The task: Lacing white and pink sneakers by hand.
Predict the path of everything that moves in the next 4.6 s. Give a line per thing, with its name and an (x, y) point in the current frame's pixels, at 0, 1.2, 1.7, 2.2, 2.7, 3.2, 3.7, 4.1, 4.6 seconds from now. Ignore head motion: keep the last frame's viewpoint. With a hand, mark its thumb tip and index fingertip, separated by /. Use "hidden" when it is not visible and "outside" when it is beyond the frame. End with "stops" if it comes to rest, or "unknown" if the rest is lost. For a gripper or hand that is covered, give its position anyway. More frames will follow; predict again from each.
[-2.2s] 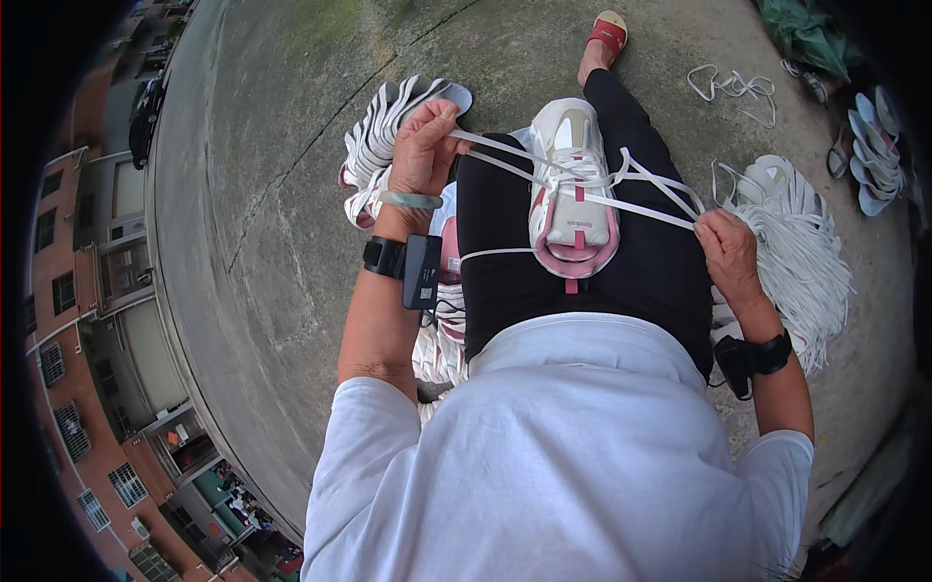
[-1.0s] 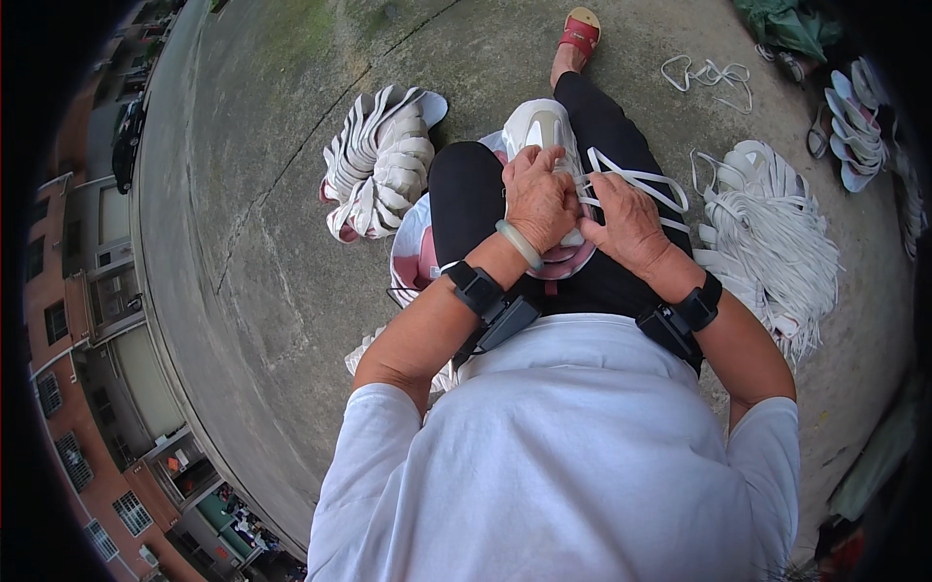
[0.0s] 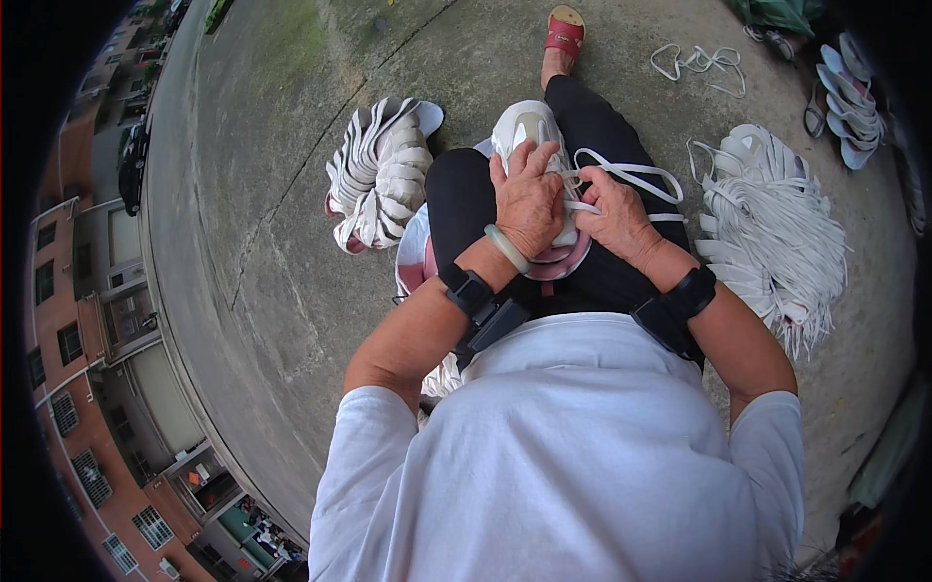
white shoelace: (575, 178) (551, 177) (550, 177) (547, 182) (529, 175) (546, 175) (560, 176) (546, 173) (545, 174)
left hand: (555, 195)/(560, 188) (526, 200)/(519, 194) (515, 203)/(501, 206) (438, 264)/(426, 269) (461, 237)/(443, 242) (498, 195)/(505, 200) (543, 211)/(539, 196) (527, 219)/(539, 204) (528, 219)/(544, 202)
right hand: (583, 212)/(582, 184) (599, 189)/(603, 185) (575, 175)/(590, 183) (578, 169)/(586, 172) (486, 221)/(499, 234) unknown

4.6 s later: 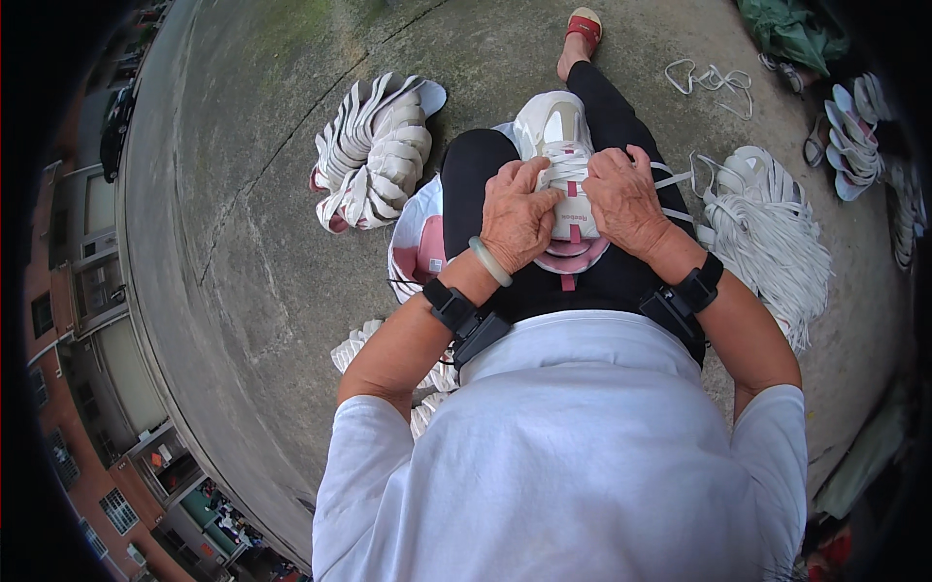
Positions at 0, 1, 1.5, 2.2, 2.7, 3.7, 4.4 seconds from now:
left hand: (543, 211)/(561, 195) (553, 200)/(556, 189) (558, 192)/(559, 185) (394, 226)/(388, 213) (496, 208)/(498, 199) (286, 270)/(284, 272) (491, 228)/(485, 244)
right hand: (596, 195)/(593, 194) (579, 187)/(579, 172) (576, 190)/(574, 171) (645, 156)/(645, 148) (631, 159)/(630, 152) (745, 228)/(743, 220) (651, 232)/(644, 243)

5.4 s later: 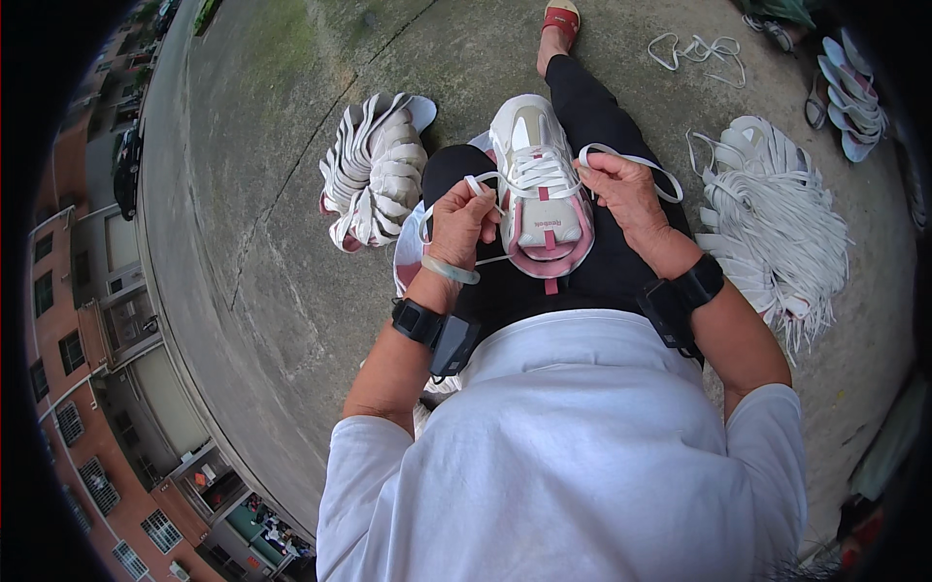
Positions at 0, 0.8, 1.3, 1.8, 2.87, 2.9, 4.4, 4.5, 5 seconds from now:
white shoelace: (539, 175) (539, 174) (540, 174) (543, 173) (536, 174) (537, 172) (545, 174) (555, 177) (575, 172)
left hand: (492, 192)/(493, 196) (503, 197)/(507, 206) (503, 187)/(510, 196) (525, 193)/(510, 196) (521, 213)/(527, 190) (520, 214)/(526, 191) (522, 166)/(521, 187) (542, 180)/(534, 179) (561, 204)/(564, 189)
right hand: (582, 171)/(575, 164) (576, 174)/(581, 179) (576, 177)/(597, 173) (584, 185)/(598, 191) (591, 215)/(596, 213) (614, 220)/(621, 220) (666, 252)/(671, 237) (624, 247)/(637, 215) (580, 218)/(588, 188)

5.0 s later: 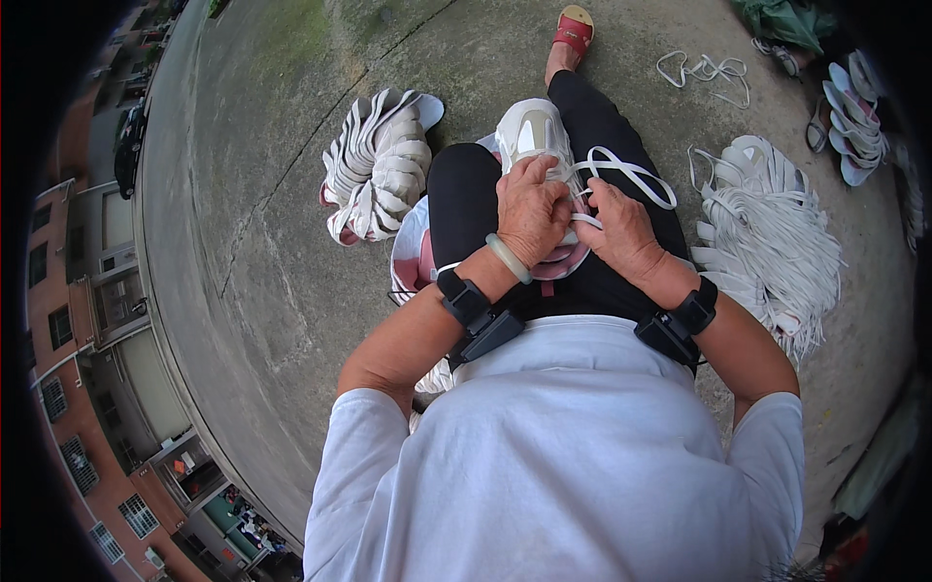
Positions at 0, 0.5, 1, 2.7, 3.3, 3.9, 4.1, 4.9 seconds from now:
white shoelace: (580, 176) (577, 175) (551, 183) (543, 191) (541, 191) (543, 190) (544, 186) (545, 178)
left hand: (564, 207)/(568, 192) (572, 209)/(574, 194) (410, 253)/(410, 249) (451, 309)/(434, 310) (373, 265)/(369, 264) (439, 275)/(438, 286) (502, 230)/(505, 235) (496, 198)/(503, 209)
right hand: (581, 222)/(592, 193) (591, 211)/(584, 193) (590, 225)/(591, 193) (654, 236)/(659, 241) (755, 246)/(750, 233) (679, 239)/(675, 250) (595, 219)/(596, 230) (594, 197)/(588, 196)

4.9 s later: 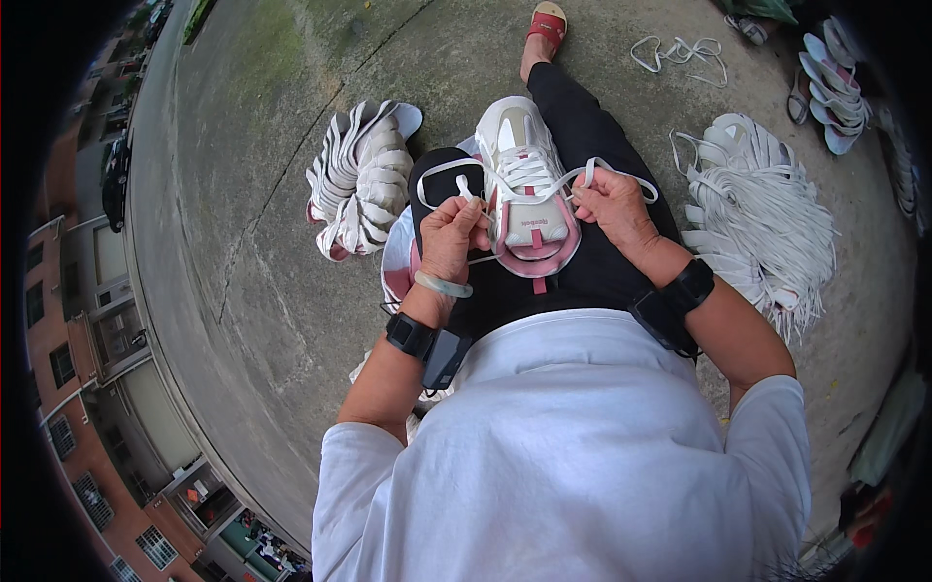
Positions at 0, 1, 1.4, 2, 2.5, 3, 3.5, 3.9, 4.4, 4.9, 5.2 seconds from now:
left hand: (478, 200)/(486, 211) (498, 205)/(500, 209) (504, 207)/(501, 204) (518, 227)/(507, 199) (512, 217)/(512, 194) (506, 217)/(505, 202) (531, 211)/(533, 207) (534, 204)/(528, 199) (540, 204)/(535, 198) (544, 205)/(536, 203) (550, 208)/(545, 199)
right hand: (577, 190)/(571, 190) (572, 200)/(587, 208) (569, 201)/(580, 204) (528, 207)/(528, 201) (552, 215)/(561, 214) (709, 263)/(709, 249) (544, 231)/(548, 201) (548, 210)/(549, 198) (545, 198)/(541, 195) stops

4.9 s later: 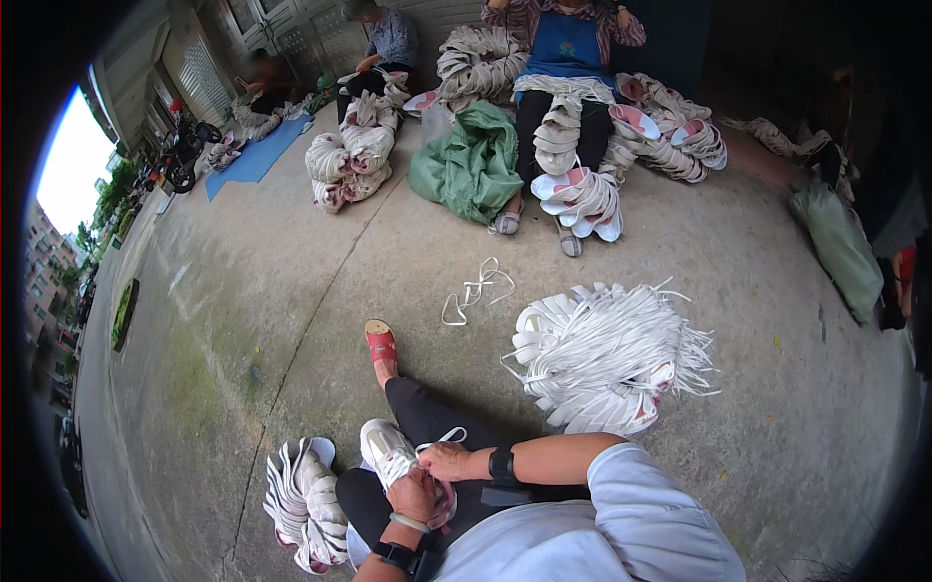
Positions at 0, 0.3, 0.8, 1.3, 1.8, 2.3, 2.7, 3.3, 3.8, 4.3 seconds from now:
left hand: (429, 476)/(424, 477) (432, 477)/(426, 473) (362, 547)/(362, 551) (400, 487)/(393, 483) (400, 488)/(395, 485) (404, 489)/(394, 491) (409, 500)/(404, 511) outside (404, 484)/(401, 489) (405, 498)/(399, 485)
right hand: (429, 470)/(427, 471) (429, 471)/(427, 469) (443, 470)/(440, 463) (440, 464)/(439, 450) (432, 440)/(429, 443) (433, 455)/(441, 459) (434, 456)/(438, 459) (426, 453)/(430, 462) (437, 459)/(437, 462) (458, 478)/(464, 472)

